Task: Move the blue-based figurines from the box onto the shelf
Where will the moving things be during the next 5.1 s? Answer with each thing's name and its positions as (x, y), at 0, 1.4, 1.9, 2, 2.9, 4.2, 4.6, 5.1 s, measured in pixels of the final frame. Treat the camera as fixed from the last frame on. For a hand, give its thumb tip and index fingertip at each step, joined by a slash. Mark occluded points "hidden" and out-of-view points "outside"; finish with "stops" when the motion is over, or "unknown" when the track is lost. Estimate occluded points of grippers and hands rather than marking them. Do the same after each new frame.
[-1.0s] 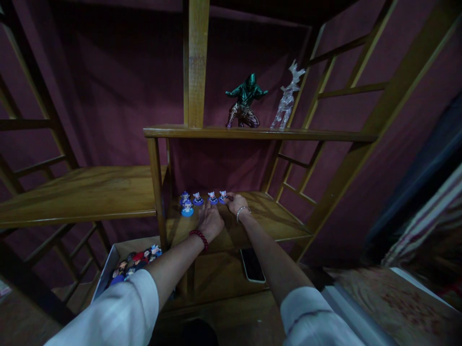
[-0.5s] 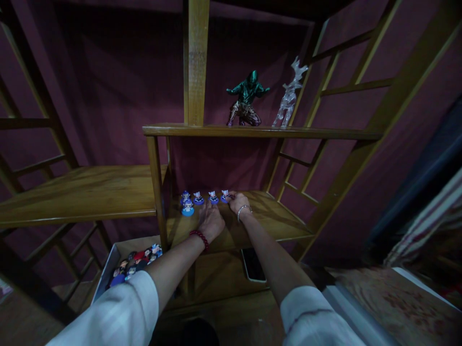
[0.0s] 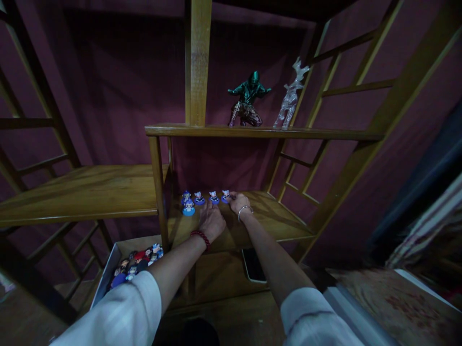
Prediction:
small figurine on light blue base: (188, 208) (188, 208) (187, 208) (188, 207) (190, 204) (178, 210) stops
left hand: (219, 215)/(217, 206) (210, 235)/(216, 227) (187, 252)/(197, 246) (183, 252)/(195, 246) (187, 253)/(193, 237) (175, 292)/(181, 288) (155, 306)/(167, 293) (133, 297)/(142, 291)
right hand: (228, 199)/(227, 195) (214, 217)/(209, 211) (191, 218)/(192, 208) (188, 216)/(193, 203) (187, 211)/(189, 204) (176, 242)/(179, 235) (156, 283)/(152, 278) (158, 289)/(152, 286)

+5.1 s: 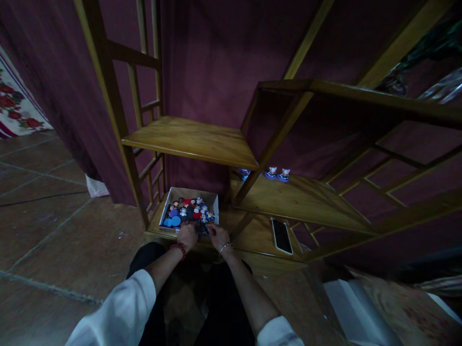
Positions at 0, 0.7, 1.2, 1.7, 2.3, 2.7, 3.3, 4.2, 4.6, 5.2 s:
left hand: (194, 229)/(197, 227) (195, 226)/(196, 223) (193, 226)/(194, 219) (193, 227)/(192, 220) (194, 226)/(193, 220) (194, 227)/(194, 221) (191, 225)/(189, 219) (191, 224)/(191, 216) (193, 223)/(195, 215) (197, 218)/(198, 213)
right hand: (211, 230)/(205, 227) (204, 226)/(199, 223) (202, 225)/(197, 221) (203, 225)/(198, 222) (202, 226)/(197, 223) (202, 225)/(198, 222) (202, 224)/(199, 221) (202, 226)/(198, 225) (199, 223)/(197, 219) (201, 220)/(201, 217)

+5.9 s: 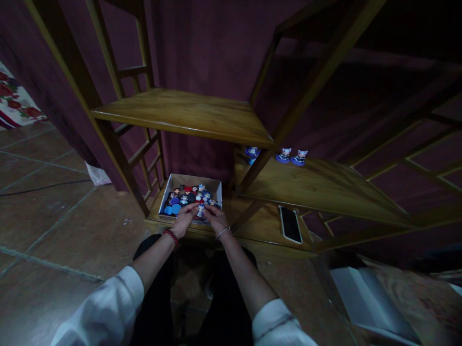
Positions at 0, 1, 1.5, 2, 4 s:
left hand: (200, 209)/(201, 204) (199, 209)/(196, 205) (198, 207)/(198, 204) (187, 209)/(191, 207) unknown

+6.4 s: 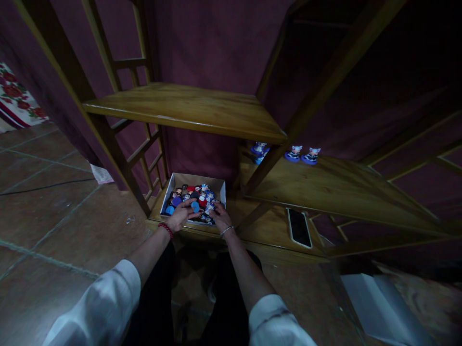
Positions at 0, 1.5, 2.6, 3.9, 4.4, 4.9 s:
round light blue figurine base: (195, 207) (204, 209) stops
left hand: (196, 210)/(196, 199) (201, 210)/(202, 205) (201, 207)/(202, 205) (200, 205)/(202, 205) (200, 205)/(199, 207) (199, 207)/(200, 208)

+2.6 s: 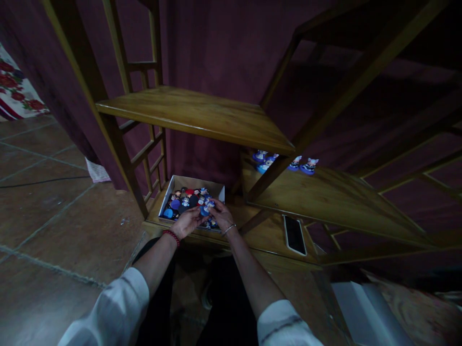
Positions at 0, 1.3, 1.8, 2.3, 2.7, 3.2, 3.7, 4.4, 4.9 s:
small white and purple figurine: (208, 204) (207, 204) (207, 205) (207, 206) (207, 208) (206, 207) (206, 210) stops
right hand: (208, 208)/(209, 200) (207, 207)/(208, 200) (207, 208)/(207, 201) (206, 211)/(205, 202) (207, 213)/(204, 205) (205, 213)/(203, 205) (205, 216)/(202, 207) stops

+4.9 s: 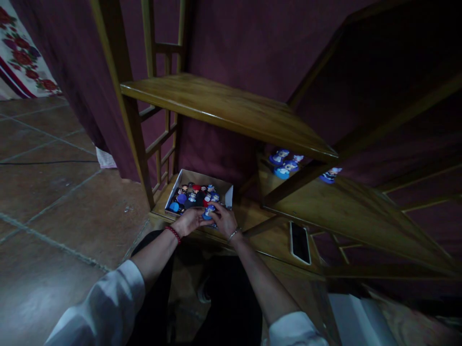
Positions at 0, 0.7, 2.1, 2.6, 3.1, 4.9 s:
small white and purple figurine: (212, 209) (213, 206) (221, 195) (229, 192) (227, 196) hidden
round light blue figurine base: (207, 215) (208, 210) (213, 199) (220, 196) (219, 199) hidden
left hand: (206, 212)/(209, 210) (205, 212)/(208, 208) (207, 203)/(211, 204) (214, 211)/(221, 210) (205, 207)/(210, 210) (207, 221)/(217, 216)
right hand: (210, 214)/(207, 204) (212, 210)/(211, 201) (217, 197)/(221, 193) (225, 194)/(228, 190) (224, 198)/(225, 193) unknown

